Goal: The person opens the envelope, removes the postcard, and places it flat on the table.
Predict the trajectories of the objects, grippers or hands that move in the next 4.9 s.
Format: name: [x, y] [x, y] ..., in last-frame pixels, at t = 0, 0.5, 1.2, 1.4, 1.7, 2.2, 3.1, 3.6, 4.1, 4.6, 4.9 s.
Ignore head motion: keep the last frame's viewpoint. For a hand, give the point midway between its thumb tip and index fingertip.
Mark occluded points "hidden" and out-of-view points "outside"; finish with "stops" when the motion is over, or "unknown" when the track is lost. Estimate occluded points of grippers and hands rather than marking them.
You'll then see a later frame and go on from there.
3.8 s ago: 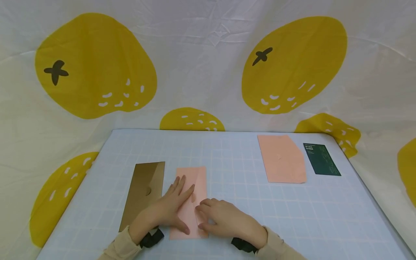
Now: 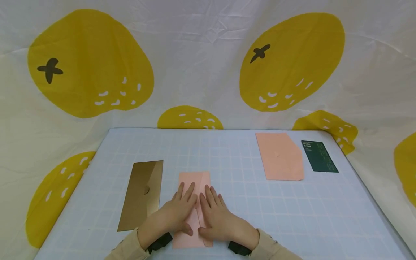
left hand: [193, 221] [194, 222] [192, 223] [192, 224] [192, 223] [191, 223] [208, 210] [208, 207] stops
right hand: [198, 214] [202, 209] [213, 203] [215, 204] [214, 211] [211, 214] unknown

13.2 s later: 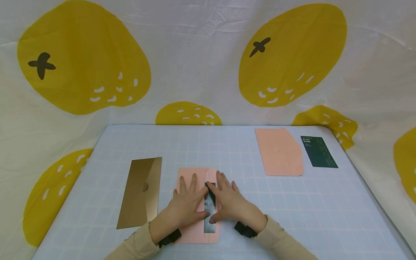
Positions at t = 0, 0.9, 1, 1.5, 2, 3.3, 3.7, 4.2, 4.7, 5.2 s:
dark green postcard with white text: [209, 207] [209, 207] [210, 207] [210, 207] [211, 207] [217, 208] [219, 208] [219, 209] [223, 208] [227, 207]
right hand: [207, 203] [206, 208] [207, 208] [211, 208] [212, 206] [220, 213] [222, 213] [218, 215] [223, 215] [227, 214]

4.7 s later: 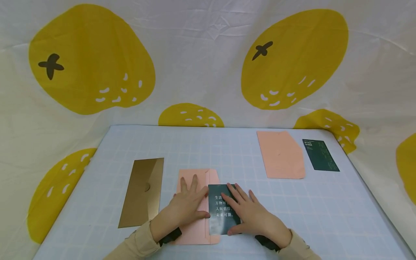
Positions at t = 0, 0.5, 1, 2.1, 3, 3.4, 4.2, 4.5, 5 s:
pink envelope: [196, 206] [196, 206] [196, 206] [196, 206] [196, 206] [196, 206] [197, 205] [198, 197] [199, 185]
dark green postcard with white text: [224, 209] [228, 208] [231, 209] hidden hidden [247, 210] [248, 210] [246, 202] [243, 184]
left hand: [207, 208] [207, 208] [208, 205] [210, 209] [210, 209] [209, 209] [208, 223] unknown

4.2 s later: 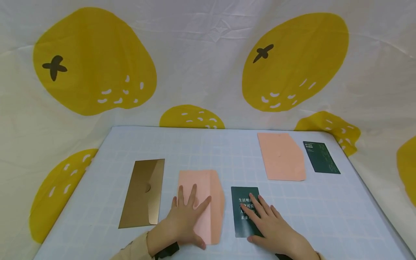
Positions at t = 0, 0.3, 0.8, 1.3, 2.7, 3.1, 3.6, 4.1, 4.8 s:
pink envelope: [198, 207] [198, 198] [199, 186] [199, 174] [201, 162] [203, 157] stops
dark green postcard with white text: [248, 212] [247, 204] [243, 185] [241, 169] [241, 164] [241, 160] [242, 156] stops
right hand: [243, 224] [242, 215] [240, 195] [236, 179] [237, 172] [238, 168] [237, 163] stops

